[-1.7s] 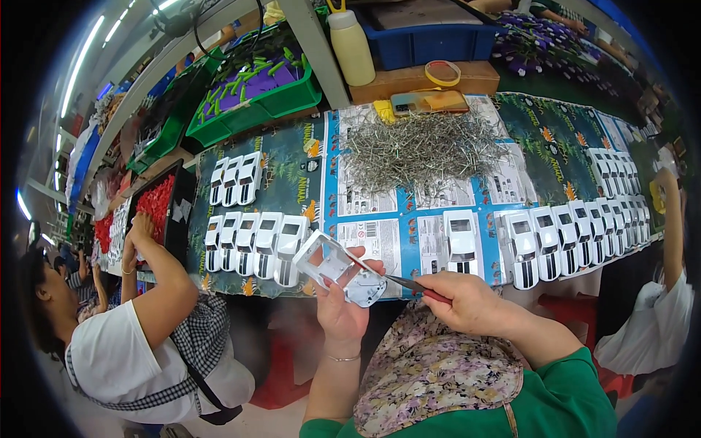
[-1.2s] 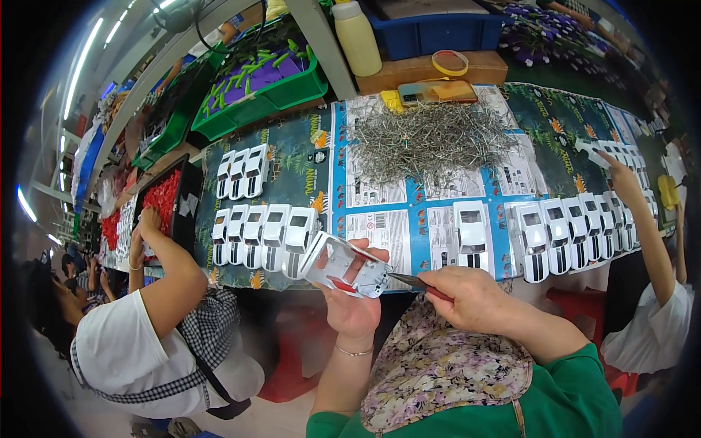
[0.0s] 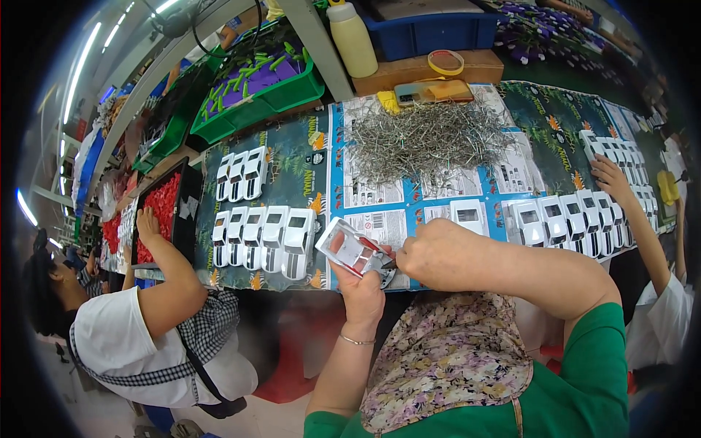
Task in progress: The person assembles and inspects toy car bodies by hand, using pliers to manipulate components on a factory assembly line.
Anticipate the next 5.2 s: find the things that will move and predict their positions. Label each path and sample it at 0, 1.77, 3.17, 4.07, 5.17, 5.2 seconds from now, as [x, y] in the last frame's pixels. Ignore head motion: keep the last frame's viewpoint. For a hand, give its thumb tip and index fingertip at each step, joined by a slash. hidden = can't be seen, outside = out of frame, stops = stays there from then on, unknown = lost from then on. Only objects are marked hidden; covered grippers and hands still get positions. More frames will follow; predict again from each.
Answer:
red-handled pliers: [394, 263] [463, 238] [451, 199] [439, 259] [456, 264] [454, 268]
white toy car body: [355, 252] [270, 233] stops
white toy car body: [469, 228] [469, 228] [390, 252] [381, 256] [352, 258] [350, 258]
left hand: [377, 273]/[340, 232] [285, 240]/[269, 224] [391, 278]/[383, 242] [393, 266]/[400, 237] [352, 264]/[362, 233] [344, 264]/[356, 232]
right hand: [421, 269]/[422, 262] [477, 257]/[471, 232] [461, 218]/[456, 208] [460, 270]/[450, 252] [463, 279]/[462, 271] [462, 283]/[460, 274]

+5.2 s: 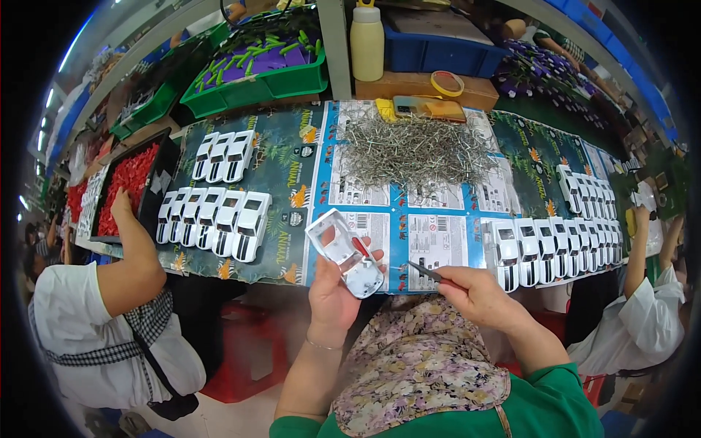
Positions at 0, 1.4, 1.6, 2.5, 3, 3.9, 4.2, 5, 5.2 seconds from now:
red-handled pliers: [434, 275] [402, 294] [404, 290] [387, 273] [405, 282] [533, 247] [581, 248] [519, 236] [478, 250]
white toy car body: [344, 253] [340, 263] [340, 263] [347, 254] [325, 237] [273, 236] stops
white toy car body: [504, 254] [504, 254] [504, 254] [504, 254] [504, 254] [504, 254] [493, 256] [375, 258] [319, 252]
white toy car body: [527, 252] [527, 252] [527, 252] [527, 252] [527, 252] [527, 252] [524, 253] [419, 260] [364, 254]
white toy car body: [544, 251] [544, 251] [544, 251] [544, 251] [544, 251] [544, 251] [543, 252] [441, 260] [389, 258]
white toy car body: [560, 247] [560, 247] [560, 247] [560, 247] [560, 247] [560, 247] [560, 248] [470, 257] [422, 255]
white toy car body: [573, 247] [573, 247] [573, 247] [573, 247] [573, 247] [573, 247] [573, 250] [500, 256] [456, 259]
white toy car body: [584, 245] [584, 245] [584, 245] [584, 245] [584, 245] [584, 245] [585, 244] [525, 254] [485, 259]
left hand: [329, 260]/[339, 230] [360, 283]/[323, 237] [360, 283]/[324, 239] [363, 278]/[337, 233] [339, 257]/[311, 220] [407, 266]/[414, 233] [479, 290]/[497, 261] [382, 278]/[376, 252] [337, 263]/[322, 239]
right hand: [441, 289]/[438, 281] [410, 309]/[412, 294] [412, 307]/[413, 291] [419, 289]/[412, 271] [416, 300]/[417, 280] [529, 262]/[534, 245] [577, 254]/[582, 250] [523, 254]/[517, 250] [489, 267]/[486, 260]

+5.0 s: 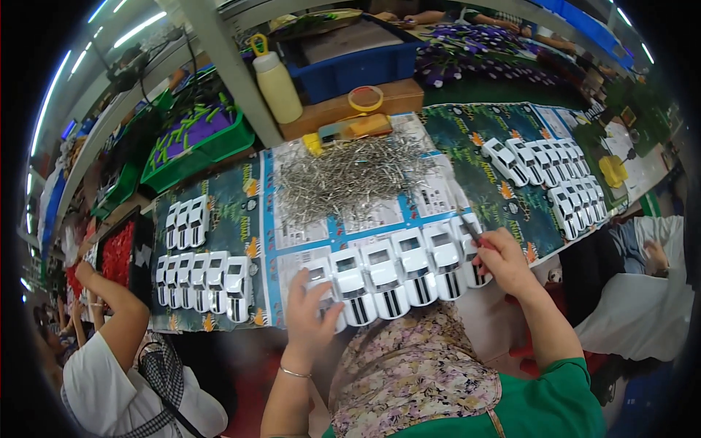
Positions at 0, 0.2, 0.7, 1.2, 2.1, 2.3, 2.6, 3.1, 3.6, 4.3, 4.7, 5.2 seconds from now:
red-handled pliers: [472, 231] [427, 258] [356, 235] [354, 230] [368, 297] [370, 297] [360, 311] [357, 314] [354, 313] [339, 310] [338, 310] [351, 310]
white toy car body: [321, 291] [275, 296] [265, 298] [253, 304] [288, 307] [286, 298] [282, 301] [279, 302] [281, 299] [292, 295] [294, 293] [271, 285]
white toy car body: [354, 287] [299, 294] [291, 285] stops
white toy car body: [384, 279] [333, 289] stops
white toy car body: [415, 269] [364, 280] stops
white toy car body: [446, 261] [395, 277] [392, 272] stops
white toy car body: [473, 252] [425, 270] [423, 263] stops
left hand: [340, 306]/[326, 285] [297, 301]/[277, 283] [265, 301]/[253, 282] [265, 320]/[257, 277] [297, 322]/[287, 275] [283, 303]/[275, 271] [263, 317]/[267, 273] [258, 323]/[261, 277] [309, 314]/[267, 275] [317, 319]/[285, 277] [317, 319]/[286, 276] [292, 308]/[260, 268]
right hand: [480, 248]/[474, 246] [442, 273]/[439, 266] [380, 241]/[374, 234] [367, 239]/[366, 233] [378, 311]/[372, 299] [383, 311]/[376, 300] [374, 324]/[367, 312] [370, 326]/[367, 316] [370, 325]/[363, 313] [376, 320]/[367, 306] stops

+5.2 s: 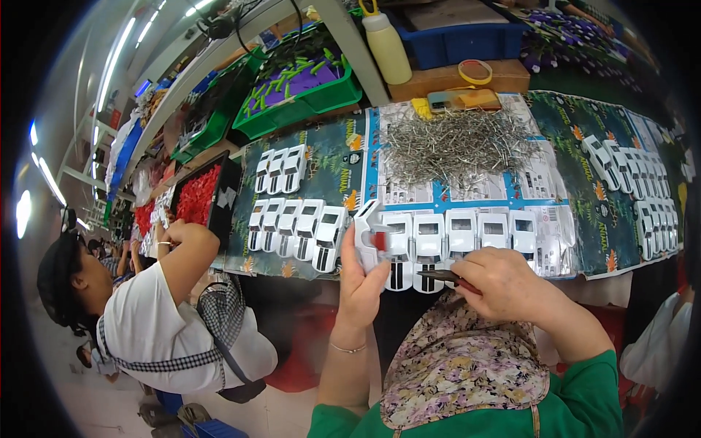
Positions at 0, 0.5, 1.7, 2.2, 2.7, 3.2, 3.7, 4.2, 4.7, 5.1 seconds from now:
red-handled pliers: [445, 276] [462, 280] [469, 277] [474, 280] [477, 281] [480, 278] [488, 258] [499, 201] [495, 183] [492, 220]
white toy car body: [308, 230] [308, 230] [311, 216] [312, 168] [281, 165] stops
white toy car body: [329, 238] [329, 238] [333, 219] [332, 169] [298, 160] [296, 165] stops
white toy car body: [370, 237] [336, 243] [354, 236] [354, 177] [317, 161] [313, 167] stops
white toy car body: [398, 251] [398, 251] [398, 251] [398, 251] [398, 251] [398, 251] [398, 251] [395, 250] [378, 239] [407, 245]
white toy car body: [288, 228] [288, 228] [288, 228] [288, 228] [288, 228] [287, 218] [263, 212] [264, 219] stops
white toy car body: [272, 224] [272, 224] [272, 224] [272, 224] [272, 224] [267, 217] [249, 215] stops
white toy car body: [257, 224] [257, 224] [257, 224] [257, 224] [257, 224] [250, 220] [236, 223] [236, 213] stops
left hand: [386, 264]/[359, 219] [341, 258]/[317, 233] [369, 250]/[342, 215] [364, 193]/[343, 165] [329, 170]/[304, 158] [296, 230]/[290, 211] [270, 219]/[260, 203] [405, 255]/[390, 225] [362, 230]/[375, 209] [426, 272]/[422, 219]
right hand: [463, 288]/[464, 277] [476, 292]/[474, 278] [482, 292]/[478, 274] [486, 294]/[483, 277] [488, 297]/[483, 277] [492, 298]/[487, 275] [505, 283]/[493, 257] [510, 217]/[512, 203] [507, 196]/[509, 191] [498, 233]/[495, 225]

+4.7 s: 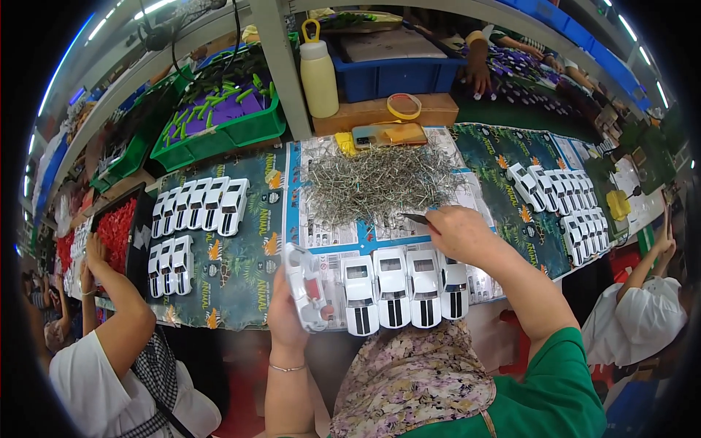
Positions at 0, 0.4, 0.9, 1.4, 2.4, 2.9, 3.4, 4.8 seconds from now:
red-handled pliers: [421, 219] [422, 258] [403, 307] [381, 313] [382, 311] [375, 312] [371, 310] [398, 235]
white toy car body: [306, 287] [341, 296] [325, 294] [327, 327] [319, 305] [331, 299] [332, 298] [200, 277]
left hand: [287, 277]/[298, 253] [362, 319]/[351, 264] [324, 310]/[299, 268] [358, 338]/[291, 297] [342, 315]/[292, 278] [347, 318]/[310, 274] [346, 317]/[313, 274] [342, 300]/[328, 272]
right hand: [433, 230]/[435, 225] [429, 270]/[425, 262] [414, 323]/[407, 307] [401, 331]/[396, 311] [402, 329]/[400, 313] [410, 326]/[398, 304] [406, 321]/[398, 301] [412, 249]/[414, 238]

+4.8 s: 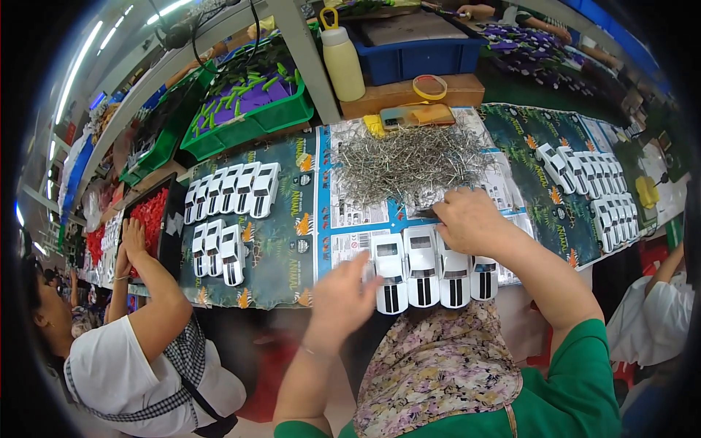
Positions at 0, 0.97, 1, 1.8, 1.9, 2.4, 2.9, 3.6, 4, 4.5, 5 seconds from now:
red-handled pliers: [429, 214] [430, 211] [428, 211] [419, 267] [414, 274] [399, 283] [396, 286] [398, 288] [394, 291] [393, 293] [448, 232]
white toy car body: [389, 273] [365, 264] [366, 265] [344, 265] [341, 271] [338, 302] [335, 299] [343, 278] [354, 277] [357, 276] [265, 246]
left hand: [374, 277]/[360, 249] [351, 261]/[357, 235] [353, 262]/[359, 236] [334, 279]/[321, 239] [337, 287]/[315, 244] [371, 307]/[301, 274] [369, 302]/[303, 270] [368, 295]/[333, 254] [374, 298]/[344, 256] [376, 300]/[349, 256] [283, 261]/[255, 234]
right hand: [444, 228]/[445, 217] [446, 218]/[448, 215] [444, 218]/[446, 216] [432, 279]/[428, 264] [426, 288]/[424, 273] [414, 302]/[410, 280] [415, 304]/[411, 285] [423, 301]/[415, 286] [429, 300]/[425, 287] [425, 301]/[425, 290] [468, 247]/[463, 236]

